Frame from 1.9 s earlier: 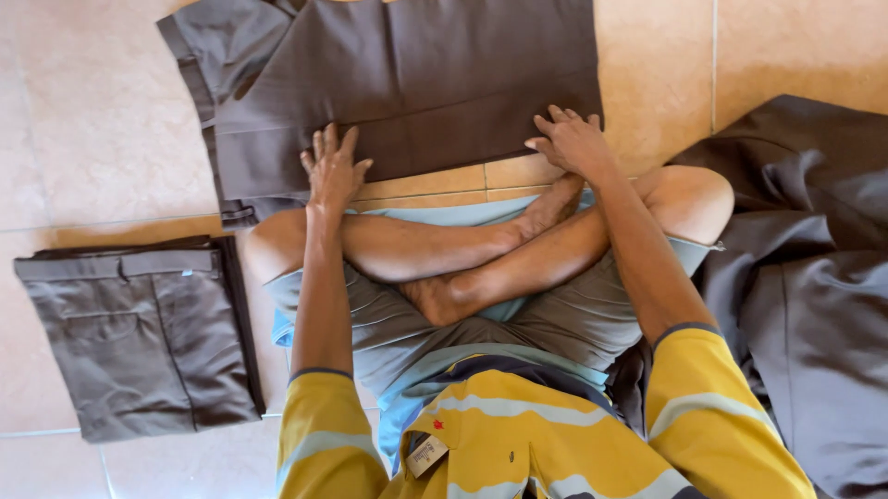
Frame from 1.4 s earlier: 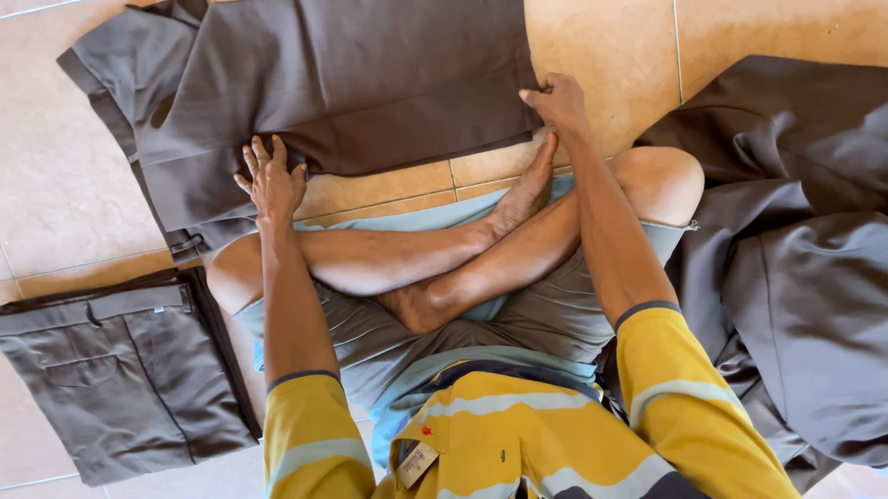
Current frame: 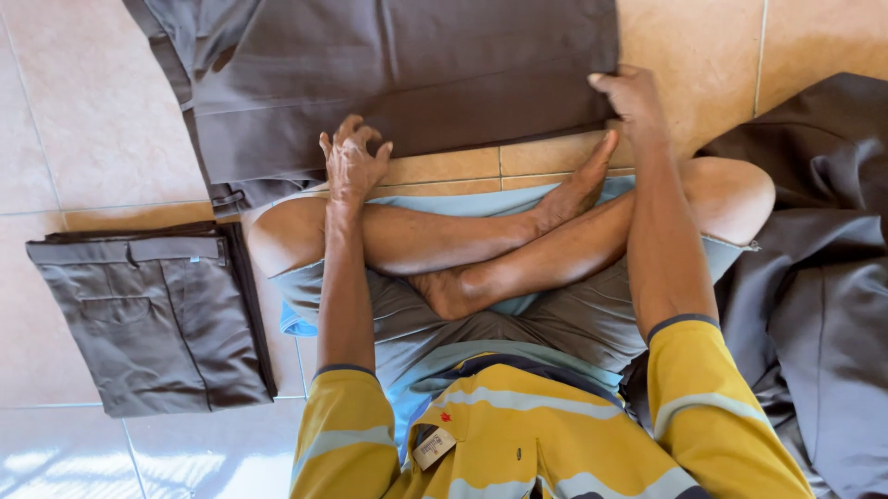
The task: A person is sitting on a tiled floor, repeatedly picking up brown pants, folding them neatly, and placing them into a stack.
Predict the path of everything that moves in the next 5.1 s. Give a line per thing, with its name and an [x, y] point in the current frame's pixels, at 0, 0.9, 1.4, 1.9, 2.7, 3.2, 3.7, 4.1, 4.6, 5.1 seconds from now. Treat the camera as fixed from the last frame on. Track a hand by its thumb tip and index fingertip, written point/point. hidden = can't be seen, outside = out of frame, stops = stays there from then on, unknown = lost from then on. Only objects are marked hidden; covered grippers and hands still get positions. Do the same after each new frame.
brown pants: [388, 80] [398, 83] [394, 82] [400, 85] [403, 90] [357, 94] [388, 74] [414, 74] [386, 79] [356, 81]
left hand: [390, 149]/[379, 140] [308, 120]/[303, 116] [292, 133]/[288, 120] [307, 135]/[259, 112] [400, 153]/[407, 115] [404, 152]/[426, 126] [421, 161]/[432, 137] [465, 161]/[470, 144] [469, 171]/[479, 144] [470, 174]/[477, 145]
right hand: [588, 80]/[590, 73] [620, 69]/[648, 85] [609, 86]/[650, 85] [607, 73]/[630, 77] [607, 73]/[628, 81] [523, 49]/[539, 48] [597, 45]/[620, 52] [591, 71]/[627, 53] [558, 37]/[551, 26] [541, 56]/[561, 68]

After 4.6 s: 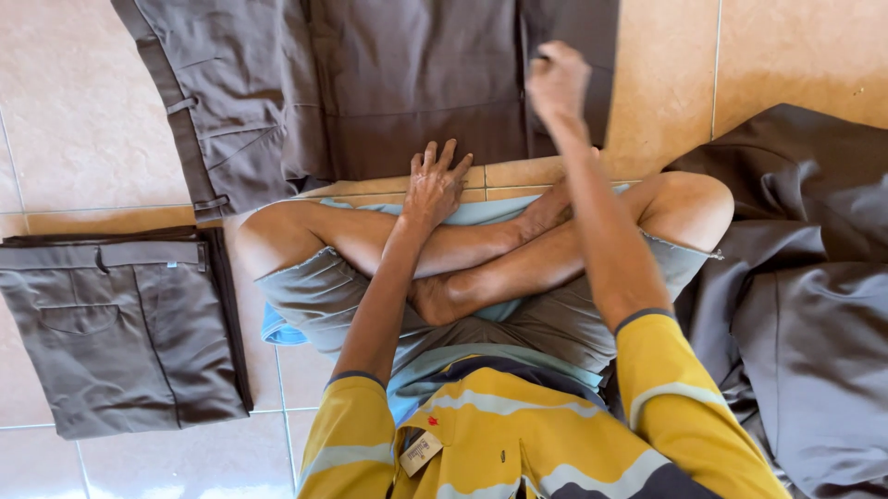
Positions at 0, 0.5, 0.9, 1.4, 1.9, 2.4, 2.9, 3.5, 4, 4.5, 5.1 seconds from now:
brown pants: [382, 90] [351, 91] [401, 89] [388, 79] [389, 92] [401, 107] [399, 105] [441, 84] [357, 99] [377, 87] [383, 78]
left hand: [460, 181]/[469, 155] [460, 184]/[467, 155] [459, 171]/[449, 177] [424, 118]/[418, 117] [405, 123]/[398, 126] [379, 166]/[382, 149] [385, 174]/[395, 164] [470, 135]/[458, 120] [427, 149]/[453, 144] [432, 139]/[449, 133] [376, 118]/[324, 94]
right hand: [543, 60]/[537, 50] [526, 77]/[545, 89] [597, 85]/[615, 89] [598, 72]/[613, 97] [584, 81]/[597, 89] [586, 82]/[601, 90] [587, 80]/[603, 88] outside/[689, 0] [289, 47]/[289, 58] [471, 108]/[482, 113] [438, 129]/[460, 81]

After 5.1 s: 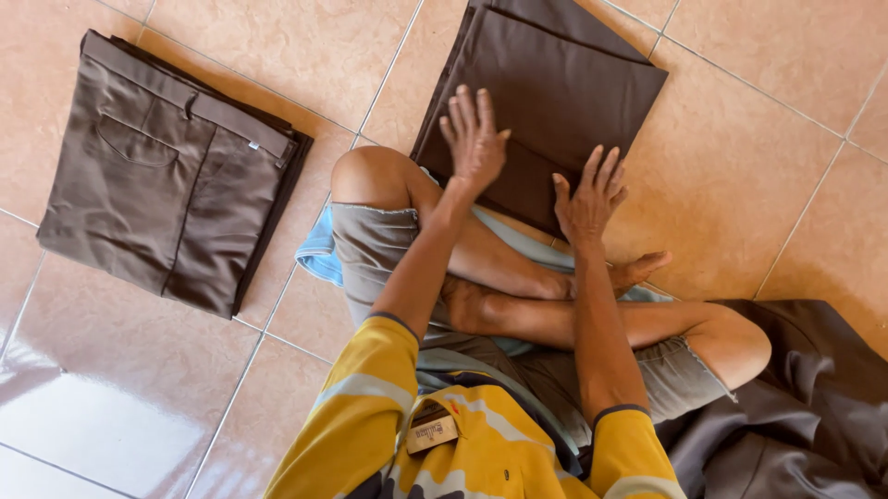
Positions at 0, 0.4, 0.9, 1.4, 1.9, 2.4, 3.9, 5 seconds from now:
brown pants: [538, 108] [542, 114] [558, 109] [550, 2] [577, 105] [589, 116] [612, 111] [610, 108]
left hand: [507, 136]/[482, 92] [466, 120]/[443, 99] [496, 84]/[488, 60] [682, 23]/[677, 12] [501, 164]/[490, 145] [529, 212]/[531, 194] [521, 125]/[514, 118] [519, 114]/[497, 76]
right hand: [556, 174]/[600, 147] [552, 176]/[589, 151] [561, 181]/[595, 158] [618, 184]/[608, 175] [578, 184]/[559, 202] [581, 188]/[593, 201] [515, 205]/[524, 189] [522, 206]/[516, 193]

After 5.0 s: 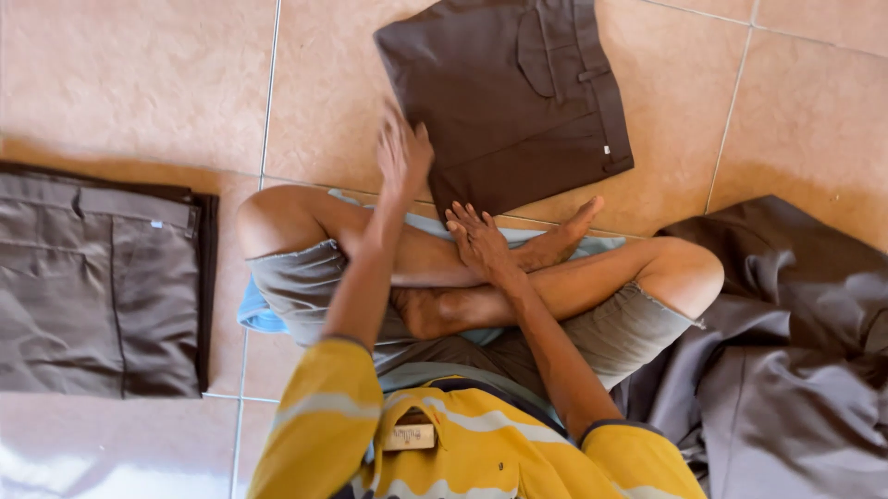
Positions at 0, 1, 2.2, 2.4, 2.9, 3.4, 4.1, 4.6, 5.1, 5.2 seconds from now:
brown pants: [506, 100] [458, 109] [455, 113] [455, 105] [457, 96] [460, 87] [460, 101] [460, 101] [457, 110] [455, 114]
left hand: [423, 130]/[387, 101] [418, 154]/[396, 116] [422, 119]/[380, 80] [423, 126]/[380, 89] [421, 106]/[388, 73] [399, 56]/[374, 23] [422, 178]/[398, 130] [419, 177]/[392, 130] [389, 150]/[371, 124] [367, 137]/[346, 130]
right hand: [452, 225]/[446, 210] [530, 171]/[543, 173] [528, 159]/[547, 160] [524, 157]/[535, 162] [496, 157]/[526, 124] [489, 154]/[515, 119] [536, 150]/[562, 145] [522, 147]/[554, 119] [536, 139]/[559, 139] [535, 141]/[552, 156]

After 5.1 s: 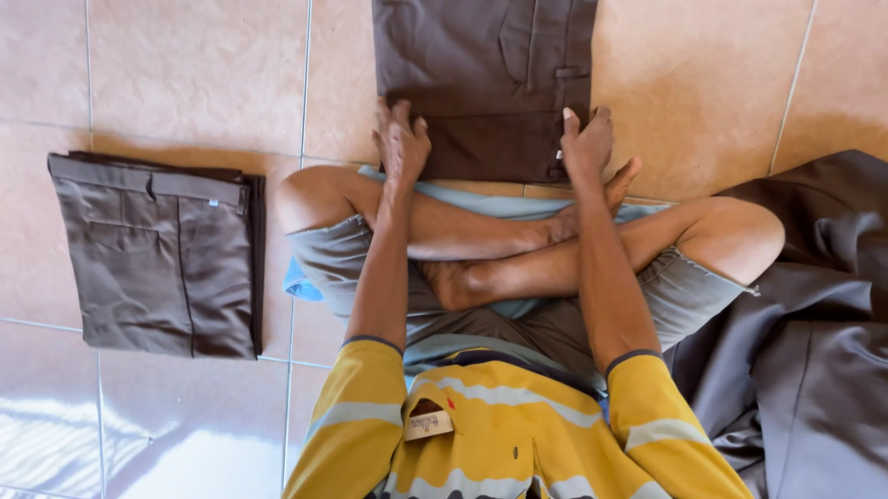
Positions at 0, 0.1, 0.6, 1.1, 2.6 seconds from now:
brown pants: [486, 83] [484, 87] [491, 103] stops
left hand: [419, 128]/[400, 103] [397, 116]/[377, 111] [440, 119]/[417, 81] [418, 115]/[384, 94] [451, 132]/[427, 93]
right hand: [570, 108]/[596, 107] [569, 111]/[588, 126] [534, 122]/[563, 90] [571, 113]/[601, 109] [518, 124]/[543, 85]

